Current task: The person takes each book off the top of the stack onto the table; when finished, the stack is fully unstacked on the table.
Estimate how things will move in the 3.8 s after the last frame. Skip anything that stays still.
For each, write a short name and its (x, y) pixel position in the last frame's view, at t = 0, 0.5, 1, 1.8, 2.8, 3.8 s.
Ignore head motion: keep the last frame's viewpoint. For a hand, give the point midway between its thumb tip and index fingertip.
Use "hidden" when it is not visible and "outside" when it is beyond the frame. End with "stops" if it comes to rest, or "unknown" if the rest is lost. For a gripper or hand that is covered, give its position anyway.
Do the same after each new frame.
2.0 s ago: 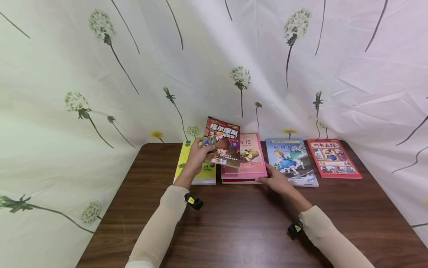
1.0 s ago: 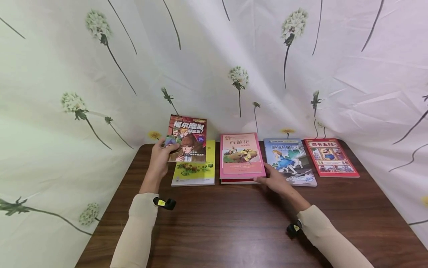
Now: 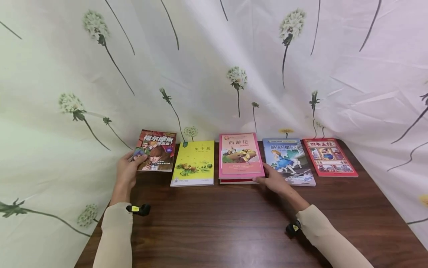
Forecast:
dark red Sherlock Holmes book: (155, 151) (153, 158) (154, 160) stops
left hand: (134, 151) (132, 156) (135, 159) (142, 165) (149, 159) (193, 148)

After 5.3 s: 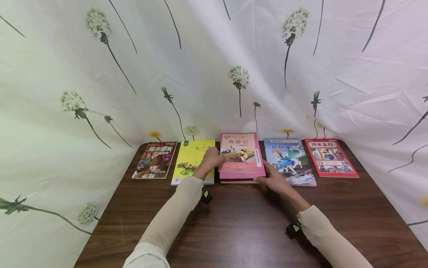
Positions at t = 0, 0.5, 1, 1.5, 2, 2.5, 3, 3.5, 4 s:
pale pink Journey to the West book: (238, 153) (235, 154) (232, 154) (230, 154) (224, 150) (210, 150) (192, 154) (174, 161) (159, 170)
left hand: (215, 160) (214, 155) (218, 153) (213, 150) (206, 143) (194, 143) (176, 147) (158, 153) (145, 161)

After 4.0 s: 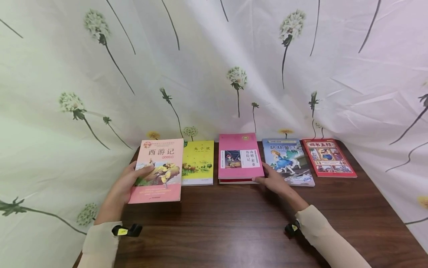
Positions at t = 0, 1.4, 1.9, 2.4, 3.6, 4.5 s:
pale pink Journey to the West book: (157, 170) (130, 205) (126, 216) (126, 221) (128, 221) (124, 220)
left hand: (144, 162) (115, 194) (111, 205) (112, 214) (138, 194) (191, 161)

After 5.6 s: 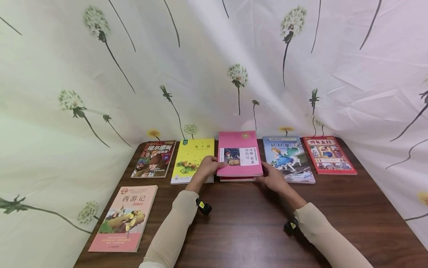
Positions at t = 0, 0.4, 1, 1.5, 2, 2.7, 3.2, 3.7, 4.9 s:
bright pink Tom Sawyer book: (239, 153) (237, 154) (232, 156) (231, 158) (231, 159) (225, 154) (214, 153) (203, 159) (179, 186)
left hand: (215, 163) (213, 161) (212, 158) (212, 157) (210, 155) (204, 147) (191, 147) (181, 151) (161, 178)

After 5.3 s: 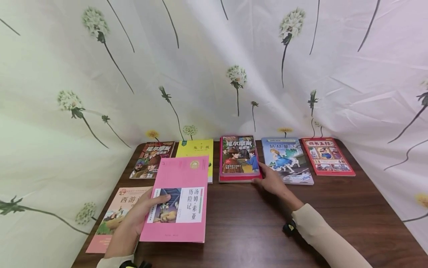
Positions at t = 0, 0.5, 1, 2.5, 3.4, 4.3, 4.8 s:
bright pink Tom Sawyer book: (177, 199) (180, 215) (179, 220) (180, 224) stops
left hand: (160, 189) (164, 203) (163, 208) (175, 218) (191, 189) (215, 168) (217, 169)

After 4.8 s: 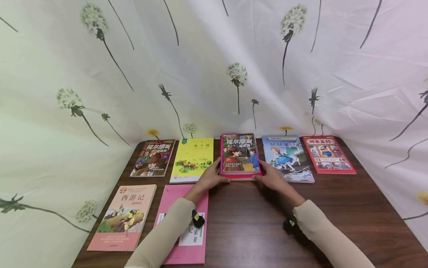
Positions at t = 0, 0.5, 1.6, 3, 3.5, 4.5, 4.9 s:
Sherlock Holmes book with blue-coated figure: (240, 153) (240, 153) (241, 153) (248, 155) (251, 155) (253, 172) (253, 181)
right hand: (247, 167) (249, 157) (246, 159) (251, 153) (255, 154) (258, 168) (258, 176)

